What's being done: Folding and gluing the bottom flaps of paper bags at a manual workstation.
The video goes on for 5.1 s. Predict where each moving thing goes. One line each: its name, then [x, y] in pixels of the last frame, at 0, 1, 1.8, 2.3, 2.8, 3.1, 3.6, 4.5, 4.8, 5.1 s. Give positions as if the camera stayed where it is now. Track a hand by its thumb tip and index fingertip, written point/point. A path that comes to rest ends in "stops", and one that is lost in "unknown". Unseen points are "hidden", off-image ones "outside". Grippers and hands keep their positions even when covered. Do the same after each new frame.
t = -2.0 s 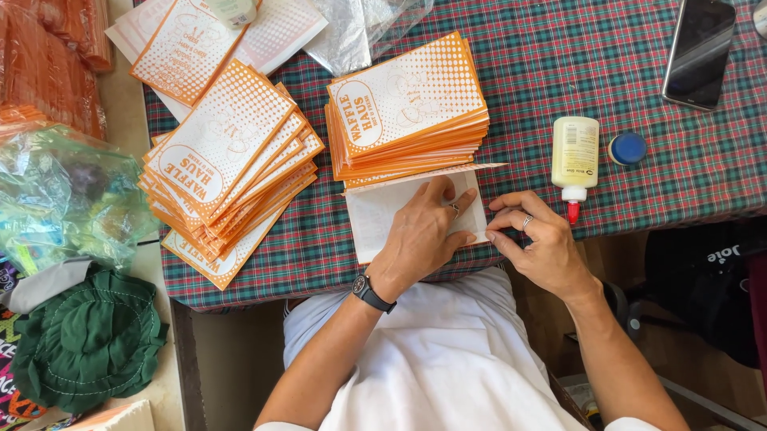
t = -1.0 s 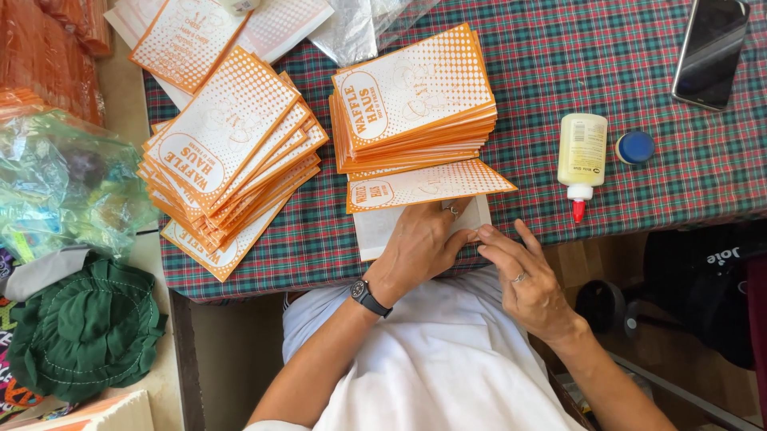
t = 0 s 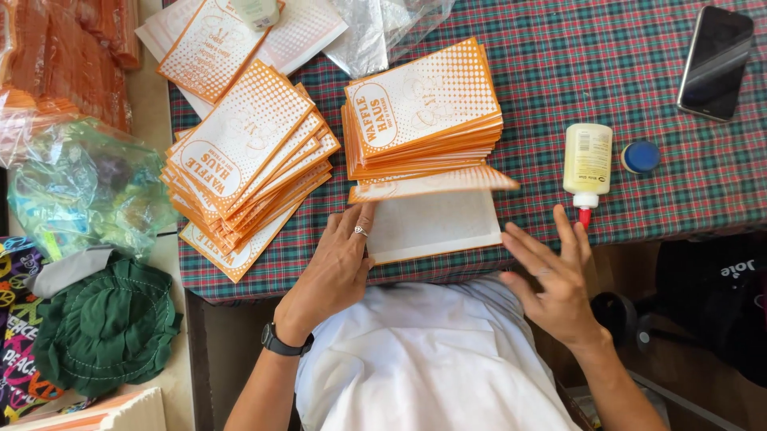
left hand: [365, 262]/[376, 193] [474, 227]/[470, 174] [487, 247]/[477, 173] [485, 256]/[477, 172] [483, 260]/[477, 173] [483, 261]/[474, 171] [482, 261]/[473, 171] [493, 267]/[482, 171] [481, 246]/[479, 170] [478, 240]/[474, 174]
right hand: [499, 273]/[500, 239] [491, 222]/[487, 218] [494, 220]/[489, 203] [490, 236]/[489, 206] [506, 202]/[503, 189] [492, 205]/[496, 188] [495, 220]/[497, 198] [591, 166]/[620, 147] [574, 179]/[597, 158] [603, 192]/[621, 164]

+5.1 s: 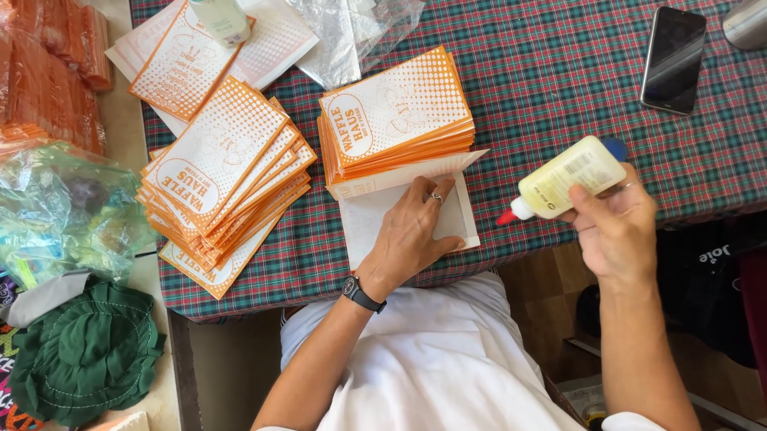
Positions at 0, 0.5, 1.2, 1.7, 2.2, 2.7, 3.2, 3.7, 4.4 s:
glue bottle with red nozzle: [566, 180] [526, 186] [530, 211] [549, 222] [508, 242] [407, 260] [538, 171] [523, 172] [520, 173]
orange and white Waffle Haus paper bag: [407, 212] [405, 205] [405, 199] [405, 201] [403, 196] [400, 191] [401, 195] [411, 219] [410, 215]
left hand: [460, 245]/[452, 181] [449, 244]/[442, 182] [462, 262]/[445, 187] [457, 251]/[442, 181] [435, 235]/[439, 187] [419, 184]/[436, 208] [452, 223]/[441, 215] [419, 306]/[407, 307] [376, 263]/[384, 254]
right hand: [575, 192]/[590, 164] [526, 193]/[554, 167] [532, 221]/[554, 198] [553, 233]/[581, 208] [516, 250]/[541, 228] [410, 266]/[429, 242] [559, 156]/[581, 148] [535, 174]/[540, 173] [475, 243]/[470, 245]

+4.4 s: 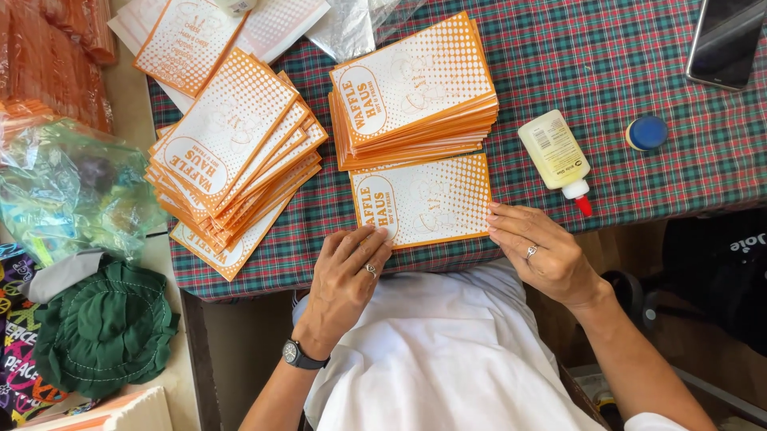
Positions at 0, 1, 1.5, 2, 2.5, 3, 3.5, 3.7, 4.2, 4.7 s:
orange and white Waffle Haus paper bag: [422, 201] [418, 202] [415, 204] [417, 208] [417, 206] [419, 208] [409, 215] [421, 216] [235, 144] [227, 142]
orange and white Waffle Haus paper bag: [412, 79] [412, 79] [412, 79] [412, 79] [412, 79] [412, 79] [412, 79] [405, 84] [418, 196] [422, 202]
left hand: [385, 250]/[394, 240] [382, 254]/[389, 244] [385, 254]/[386, 246] [398, 244]/[386, 257] [422, 205]/[416, 165] [418, 237]/[346, 178] [449, 275]/[362, 189] [430, 255]/[440, 206] [262, 170]/[239, 134] [399, 214]/[394, 200]
right hand: [490, 231]/[485, 233] [489, 228]/[485, 232] [478, 229]/[472, 201] [487, 235]/[469, 165] [484, 237]/[467, 167] [485, 238]/[469, 162] [502, 177]/[489, 152] [453, 144]/[431, 101] [452, 233]/[442, 226] [521, 217]/[493, 192]

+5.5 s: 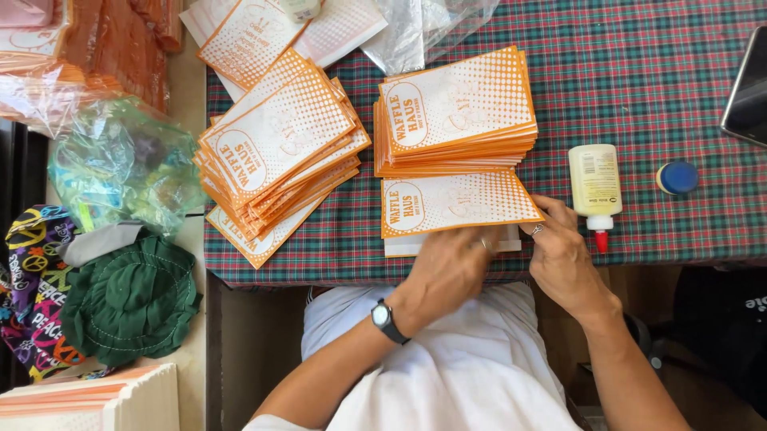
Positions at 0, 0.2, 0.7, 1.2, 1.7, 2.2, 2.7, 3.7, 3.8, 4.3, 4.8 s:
orange and white Waffle Haus paper bag: [455, 210] [455, 209] [467, 215] [485, 210] [487, 209] [484, 210] [484, 209] [483, 209] [483, 210] [482, 209] [450, 209]
left hand: [495, 249]/[493, 247] [463, 218]/[483, 204] [427, 210]/[440, 212] [438, 238]/[421, 238] [433, 255]/[416, 241] [436, 261]/[418, 239] [430, 261]/[418, 238] [434, 264]/[419, 239] [429, 266]/[419, 238] [427, 264]/[418, 238] [454, 209]/[451, 183]
right hand: [540, 226]/[509, 223] [555, 242]/[518, 214] [488, 263]/[477, 248] [439, 279]/[430, 253] [443, 281]/[430, 254] [461, 284]/[450, 257] [506, 278]/[522, 240] [470, 292]/[438, 254] [477, 289]/[448, 254] [549, 273]/[564, 240] [489, 273]/[486, 246]

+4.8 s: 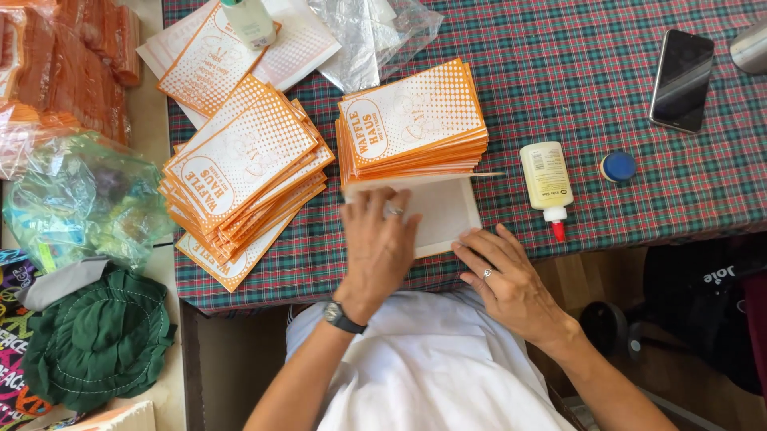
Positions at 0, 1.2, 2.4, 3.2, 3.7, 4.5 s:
glue bottle with red nozzle: [546, 183] [530, 182] [530, 183] [520, 185] [524, 195] [537, 224]
orange and white Waffle Haus paper bag: [416, 215] [408, 201] [411, 210] [409, 206] stops
left hand: [418, 215]/[412, 191] [452, 226]/[440, 183] [465, 259]/[443, 180] [456, 263]/[436, 176] [455, 271]/[436, 176] [457, 250]/[439, 180]
right hand: [457, 272]/[451, 247] [533, 184]/[545, 156] [531, 204]/[543, 162] [510, 195]/[534, 175] [518, 204]/[541, 186] [534, 236]/[552, 216]

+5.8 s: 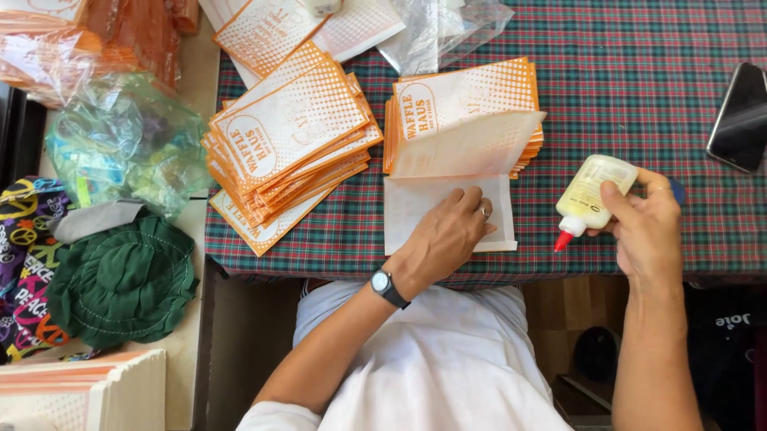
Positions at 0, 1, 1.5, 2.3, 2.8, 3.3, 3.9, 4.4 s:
orange and white Waffle Haus paper bag: [453, 183] [457, 211] [454, 213] [453, 216] [447, 216] [452, 216] [446, 224] [305, 122]
orange and white Waffle Haus paper bag: [464, 98] [464, 98] [464, 98] [464, 98] [464, 98] [464, 98] [473, 112] [460, 223]
left hand: [493, 224]/[477, 227] [417, 253]/[422, 247] [410, 254]/[416, 249] [413, 262]/[414, 253] [496, 223]/[486, 203] [446, 236]/[388, 178] [440, 252]/[464, 218] [324, 163]/[309, 120]
right hand: [606, 183]/[620, 172] [516, 243]/[508, 245] [513, 247]/[507, 247] [514, 252]/[505, 183] [509, 251]/[504, 185] [512, 254]/[503, 183] [511, 158]/[489, 115] [472, 271]/[471, 236]

